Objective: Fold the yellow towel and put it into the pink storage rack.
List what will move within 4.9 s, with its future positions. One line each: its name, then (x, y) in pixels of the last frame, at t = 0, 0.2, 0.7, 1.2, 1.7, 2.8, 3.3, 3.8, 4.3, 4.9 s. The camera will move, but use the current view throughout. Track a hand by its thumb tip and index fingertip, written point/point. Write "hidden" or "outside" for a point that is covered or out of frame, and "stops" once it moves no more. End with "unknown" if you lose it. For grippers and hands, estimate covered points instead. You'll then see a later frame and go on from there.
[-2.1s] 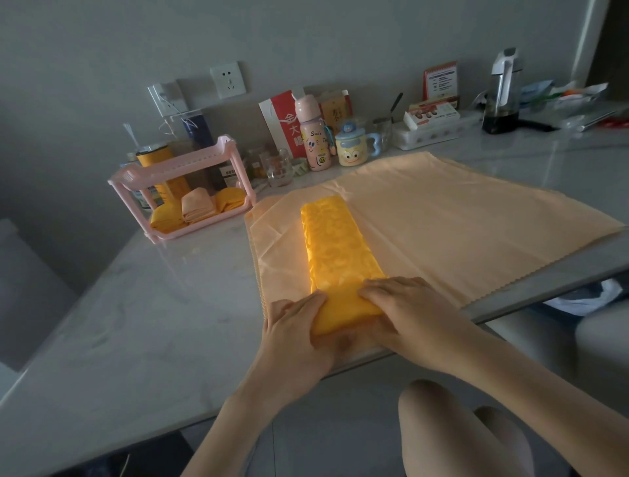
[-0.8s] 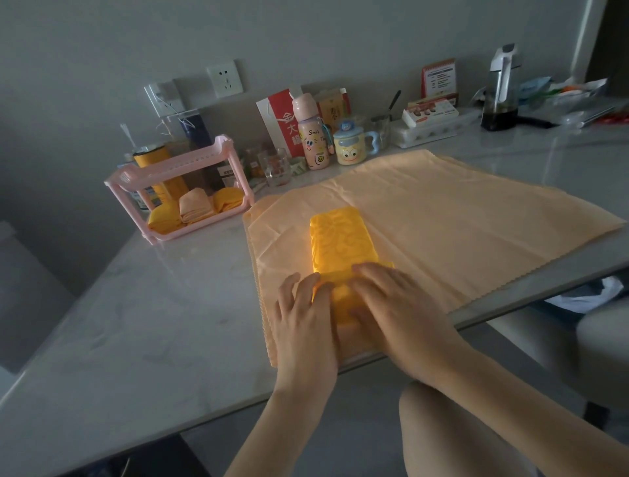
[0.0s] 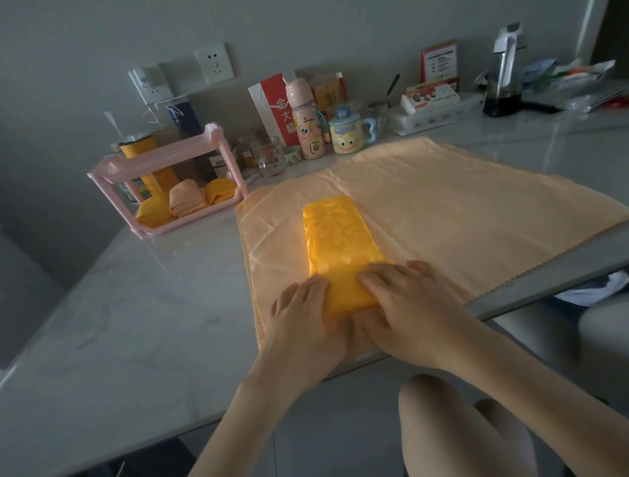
yellow towel: (342, 256) (340, 253) (359, 292) (353, 284) (353, 270) (351, 273) (352, 288) (350, 276) (327, 260) (246, 252)
left hand: (354, 309)/(328, 267) (331, 298)/(326, 267) (328, 330)/(334, 339) (324, 286)/(316, 295) (325, 317)/(330, 296) (325, 308)/(327, 276) (317, 277)/(312, 300) (317, 253)/(291, 268) (311, 224)/(308, 230) (260, 233)/(278, 234)
right hand: (363, 311)/(367, 297) (375, 284)/(352, 263) (384, 320)/(394, 325) (380, 279)/(389, 263) (342, 322)/(339, 308) (379, 288)/(362, 268) (376, 262)/(379, 269) (368, 252)/(382, 243) (355, 221)/(368, 205) (287, 256)/(282, 250)

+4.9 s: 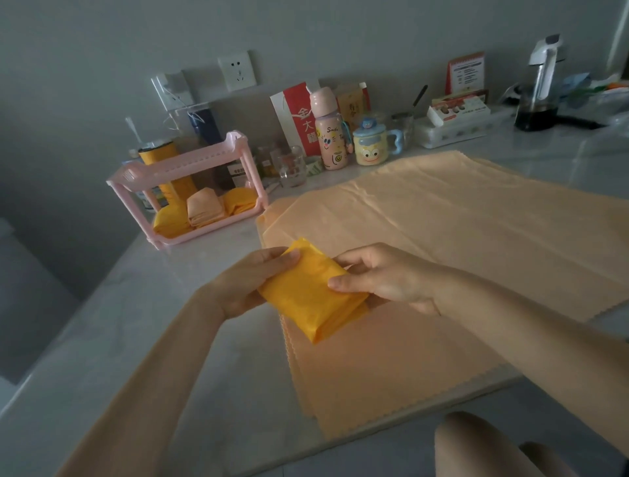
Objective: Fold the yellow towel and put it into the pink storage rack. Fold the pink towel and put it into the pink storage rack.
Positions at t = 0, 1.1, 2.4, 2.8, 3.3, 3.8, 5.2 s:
yellow towel: (310, 291) (142, 161) (138, 167) stops
peach-pink towel: (442, 246) (442, 246) (442, 246) (450, 253) (443, 269) (395, 259) (397, 266)
left hand: (301, 256)/(310, 253) (187, 258)/(191, 246) (425, 414)/(406, 320) (391, 414)/(388, 382) (323, 465)/(341, 430) (246, 320)/(251, 350) (297, 439)/(274, 322)
right hand: (324, 280)/(315, 271) (168, 156)/(177, 145) (446, 419)/(399, 317) (438, 425)/(420, 376) (510, 366)/(496, 366) (529, 232)/(530, 238) (524, 313)/(503, 260)

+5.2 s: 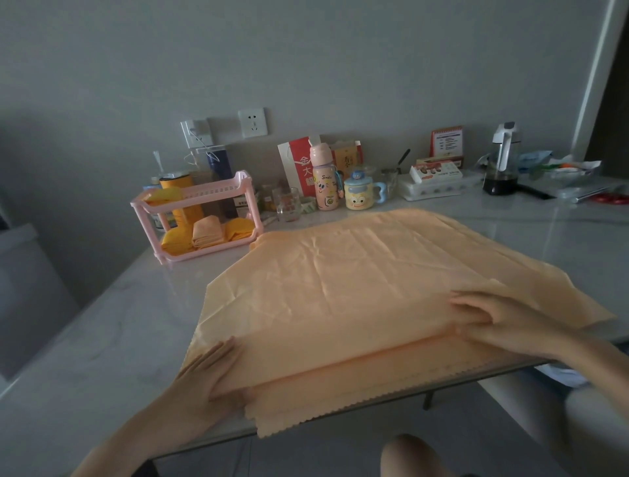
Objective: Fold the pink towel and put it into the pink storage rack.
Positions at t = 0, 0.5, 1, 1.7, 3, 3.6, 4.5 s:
peach-pink towel: (354, 295) (356, 308) (351, 308) (360, 313) (364, 316) (365, 333) (357, 312)
left hand: (243, 402)/(247, 330) (197, 410)/(208, 407) (194, 331)/(200, 336) (186, 361)/(182, 344) (255, 374)/(250, 346) (196, 378)/(218, 389) (210, 321)/(179, 351)

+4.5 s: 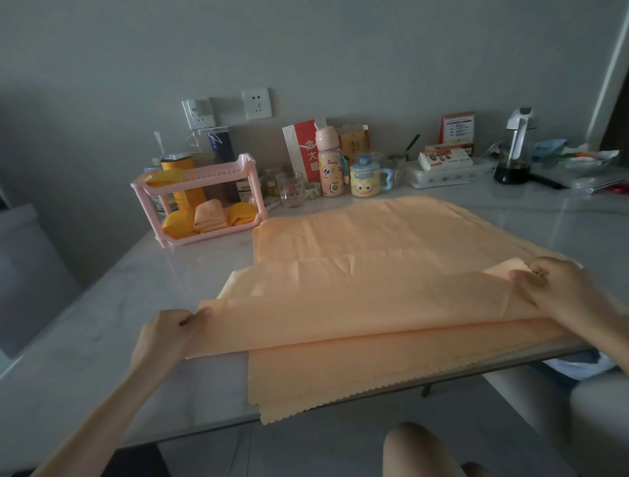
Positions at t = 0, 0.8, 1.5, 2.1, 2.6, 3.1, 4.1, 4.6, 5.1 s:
peach-pink towel: (364, 300) (367, 310) (374, 310) (383, 303) (383, 314) (379, 314) (381, 314) (378, 315) (374, 289)
left hand: (212, 305)/(181, 335) (289, 298)/(293, 287) (243, 347)/(242, 303) (205, 335)/(234, 333) (216, 307)/(205, 329) (212, 307)/(203, 330) (278, 328)/(278, 287) (316, 347)/(311, 309) (256, 257)/(273, 247)
right hand: (512, 268)/(536, 295) (383, 299)/(372, 280) (464, 309)/(470, 281) (566, 305)/(529, 302) (544, 284)/(540, 285) (550, 298)/(560, 288) (433, 307)/(435, 272) (426, 332)/(411, 287) (486, 290)/(462, 277)

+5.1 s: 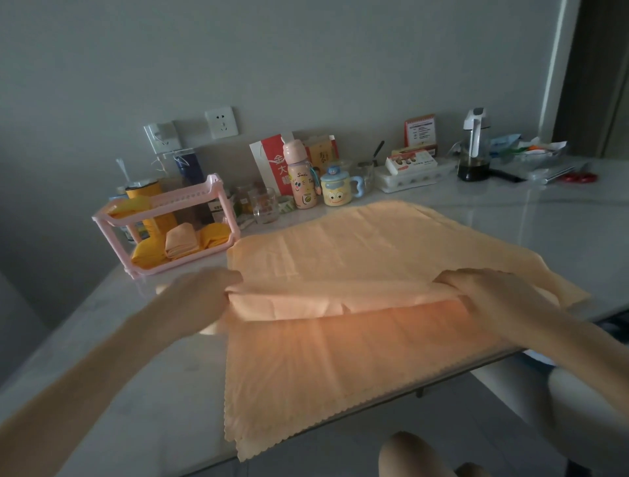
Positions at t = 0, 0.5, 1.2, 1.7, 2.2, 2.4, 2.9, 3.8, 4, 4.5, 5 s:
peach-pink towel: (346, 299) (340, 274) (337, 290) (334, 306) (333, 304) (333, 304) (332, 302) (331, 302) (331, 299) (334, 321) (332, 316)
left hand: (226, 280)/(243, 268) (319, 222)/(313, 195) (358, 403)/(359, 327) (338, 406)/(354, 362) (322, 381)/(318, 380) (320, 336)/(297, 383) (314, 378)/(332, 357) (323, 365)/(322, 328) (309, 348)/(326, 334) (311, 354)/(292, 388) (310, 328)/(296, 324)
right hand: (453, 289)/(430, 278) (354, 308)/(351, 292) (372, 344)/(357, 325) (387, 399)/(361, 350) (372, 365)/(383, 381) (357, 332)/(374, 342) (379, 359)/(378, 331) (361, 357)/(344, 330) (374, 333)/(347, 326) (371, 345)/(377, 342) (368, 327)/(370, 293)

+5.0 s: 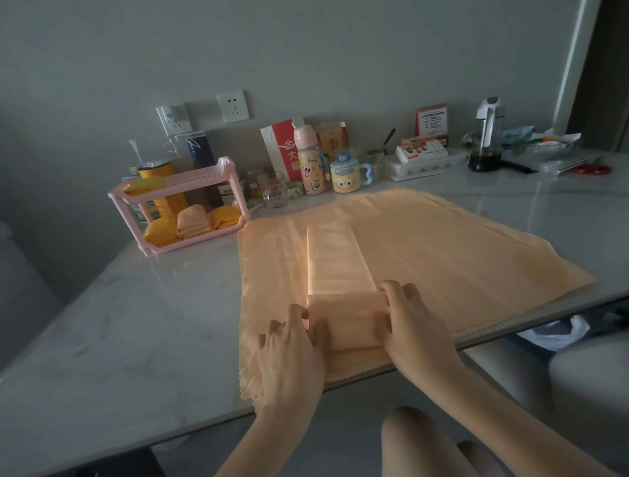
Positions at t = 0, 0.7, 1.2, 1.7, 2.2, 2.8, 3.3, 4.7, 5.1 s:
peach-pink towel: (342, 293) (342, 287) (335, 283) (340, 286) (345, 315) (343, 304) (338, 301) (335, 297) (335, 309)
left hand: (321, 303)/(307, 299) (331, 334)/(343, 326) (321, 332)/(312, 305) (349, 333)/(331, 308) (314, 381)/(330, 340) (327, 331)/(303, 359) (326, 325)/(308, 354) (325, 324)/(335, 309) (317, 350)/(329, 334)
right hand: (376, 304)/(379, 273) (331, 339)/(330, 329) (330, 365)/(332, 283) (370, 325)/(348, 305) (389, 367)/(355, 341) (376, 317)/(385, 296) (369, 323)/(383, 313) (362, 330)/(343, 302) (375, 326)/(362, 320)

